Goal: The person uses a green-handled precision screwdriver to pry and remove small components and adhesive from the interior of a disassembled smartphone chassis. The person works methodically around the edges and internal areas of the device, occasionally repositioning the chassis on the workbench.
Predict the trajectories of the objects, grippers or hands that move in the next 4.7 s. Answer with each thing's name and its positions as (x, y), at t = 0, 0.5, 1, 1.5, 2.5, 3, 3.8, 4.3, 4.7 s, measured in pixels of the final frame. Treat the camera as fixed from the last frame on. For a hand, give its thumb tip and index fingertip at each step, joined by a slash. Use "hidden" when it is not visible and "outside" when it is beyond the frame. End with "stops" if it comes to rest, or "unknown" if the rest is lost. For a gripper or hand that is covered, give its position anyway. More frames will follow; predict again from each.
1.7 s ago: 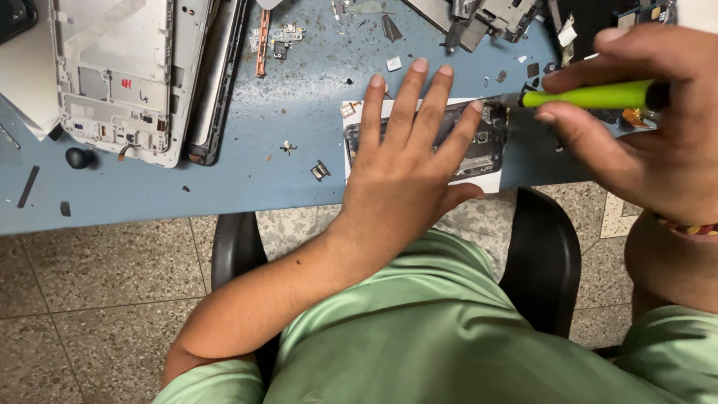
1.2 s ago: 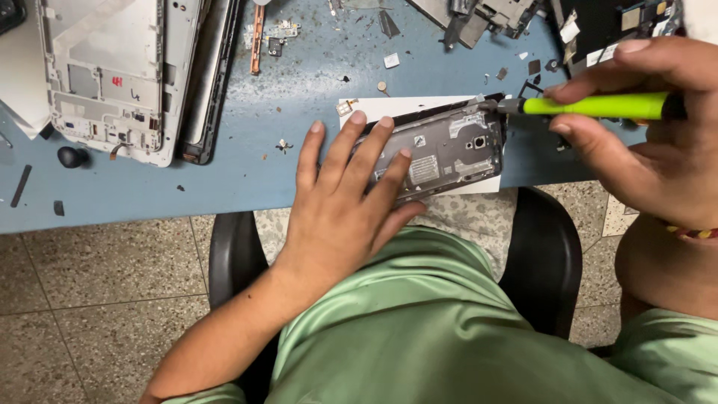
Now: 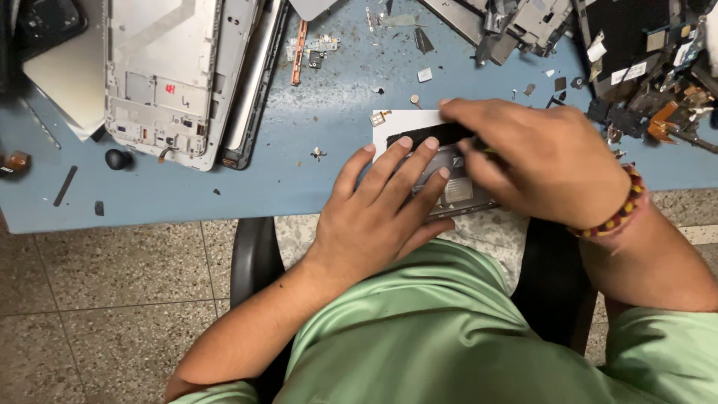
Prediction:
green-handled precision screwdriver: (489, 150) (459, 114) (460, 73) (466, 52) (411, 53) (388, 53) (468, 63) (561, 65) (618, 170)
grey smartphone chassis: (454, 183) (455, 178) (455, 178) (454, 177) (456, 179) (458, 178) (455, 177) (450, 175) (441, 169)
small dark square component: (315, 59) (315, 59) (315, 59) (315, 59) (315, 59) (334, 68) (353, 50) stops
left hand: (448, 224)/(440, 173) (451, 222)/(442, 173) (451, 222)/(444, 172) (451, 221)/(444, 171) (455, 219)/(445, 172) (454, 218)/(446, 170) (455, 219)/(444, 169) (447, 219)/(441, 168) (433, 217)/(427, 173)
right hand: (466, 146)/(449, 107) (440, 120)/(417, 78) (447, 83)/(416, 58) (452, 62)/(412, 23) (403, 94)/(380, 75) (373, 69)/(366, 50) (434, 85)/(432, 61) (507, 70)/(516, 44) (557, 175)/(572, 133)

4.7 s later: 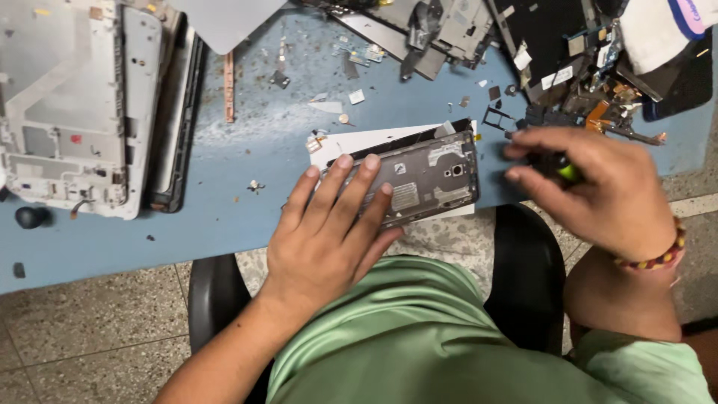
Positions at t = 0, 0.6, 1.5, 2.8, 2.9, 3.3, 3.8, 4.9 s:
green-handled precision screwdriver: (567, 169) (594, 185) (668, 155) (607, 158) (611, 158) (623, 160) (637, 162) (689, 172)
flat black plastic phone module: (550, 117) (550, 117) (550, 117) (536, 124) (535, 135) (546, 142) (558, 126) (549, 124)
thin black flex cable strip: hidden (523, 144) (600, 123) (509, 126) stops
left hand: (396, 233)/(383, 189) (390, 236)/(376, 196) (367, 234)/(347, 201) (365, 229)/(363, 204) (366, 228)/(364, 203) (366, 227)/(366, 203) (366, 230)/(365, 203) (379, 236)/(372, 206)
right hand: (511, 179)/(519, 136) (544, 184)/(566, 127) (608, 138)/(641, 120) (550, 152)/(580, 115) (555, 144)/(582, 113) (585, 155)/(595, 152) (581, 145)/(602, 141) (655, 166)/(670, 141)

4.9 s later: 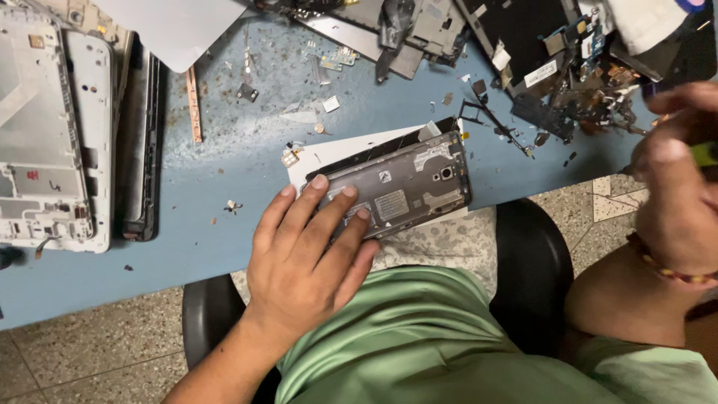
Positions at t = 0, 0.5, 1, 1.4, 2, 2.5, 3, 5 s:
green-handled precision screwdriver: (698, 155) (628, 183) (554, 165) (517, 177) (442, 193) (407, 197) (437, 141) (607, 183)
left hand: (373, 244)/(362, 214) (380, 246)/(365, 216) (388, 246)/(366, 216) (388, 248)/(367, 216) (390, 246)/(371, 212) (390, 243)/(369, 211) (392, 241)/(373, 210) (383, 231)/(365, 204)
right hand: (661, 151)/(676, 123) (691, 187)/(665, 156) (534, 178)/(590, 138) (468, 181)/(470, 146) (442, 191)/(418, 163) (425, 186)/(400, 167) (424, 157)/(419, 115) (592, 164)/(615, 149)

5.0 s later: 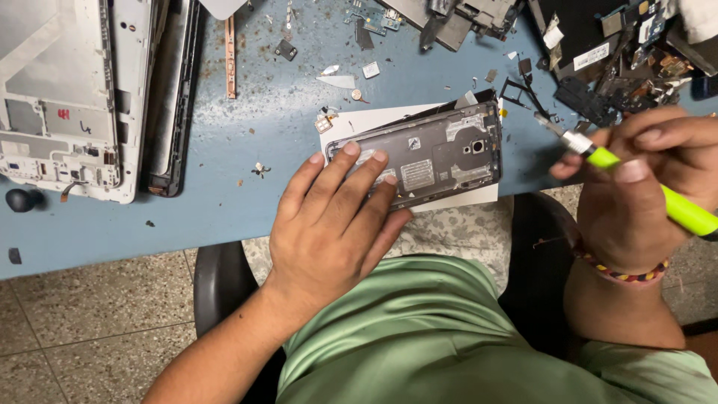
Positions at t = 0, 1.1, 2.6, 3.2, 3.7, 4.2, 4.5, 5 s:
green-handled precision screwdriver: (639, 182) (545, 97) (534, 94) (531, 95) (531, 95) (590, 89) (644, 171) (595, 201)
left hand: (403, 213)/(388, 184) (402, 216)/(386, 183) (399, 218)/(389, 184) (398, 216)/(385, 188) (402, 215)/(387, 186) (425, 229)/(409, 192) (444, 212)/(434, 169) (437, 215)/(429, 172)
right hand: (627, 161)/(652, 147) (532, 125)/(563, 90) (535, 145)/(561, 107) (608, 100)/(644, 67) (547, 131)/(566, 87) (578, 130)/(598, 100) (603, 159)/(616, 148) (549, 176)/(565, 163)

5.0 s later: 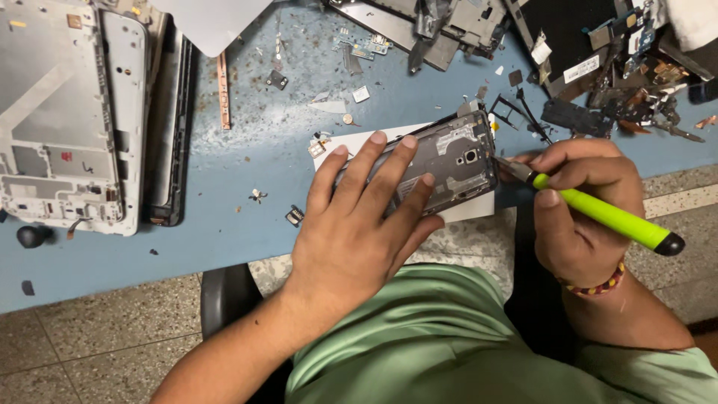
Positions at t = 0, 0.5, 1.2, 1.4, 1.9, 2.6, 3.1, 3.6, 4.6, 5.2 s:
green-handled precision screwdriver: (595, 209) (603, 212) (591, 208) (597, 210) (566, 227) (555, 213) (558, 209) (547, 200) (549, 191) (585, 197)
right hand: (547, 185)/(562, 171) (549, 190)/(570, 174) (544, 188)/(566, 174) (546, 192)/(568, 176) (518, 202)/(549, 190) (510, 183)/(536, 184) (509, 178)/(540, 181) (505, 170)/(532, 176) (508, 164)/(535, 171) (540, 171)/(565, 166)

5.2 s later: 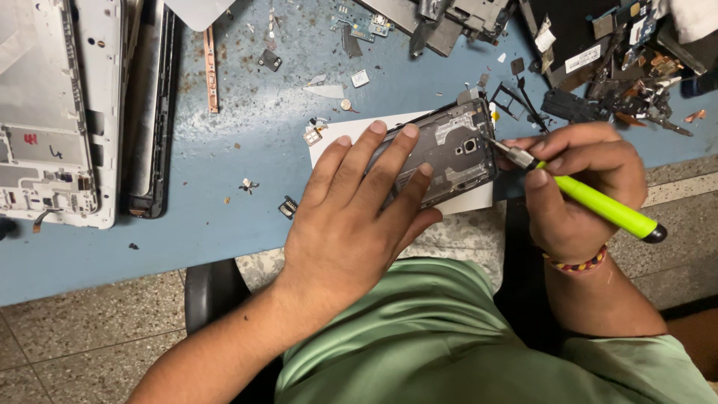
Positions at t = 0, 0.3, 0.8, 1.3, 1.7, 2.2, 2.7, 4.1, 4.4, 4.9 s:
green-handled precision screwdriver: (579, 191) (562, 202) (560, 209) (559, 204) (584, 215) (571, 210) (568, 208) (522, 219) (514, 215) (514, 217)
left hand: (436, 220)/(423, 174) (435, 220)/(423, 173) (435, 222)/(422, 175) (434, 229)/(432, 155) (400, 232)/(378, 155) (400, 228)/(369, 151) (400, 224)/(368, 148) (401, 231)/(372, 146) stops
right hand: (536, 164)/(561, 160) (510, 183)/(536, 174) (508, 188)/(535, 181) (506, 186)/(534, 176) (524, 197)/(548, 191) (519, 199)/(539, 193) (513, 193)/(535, 188) (477, 218)/(503, 196) (469, 218)/(495, 197) (473, 219)/(496, 199)

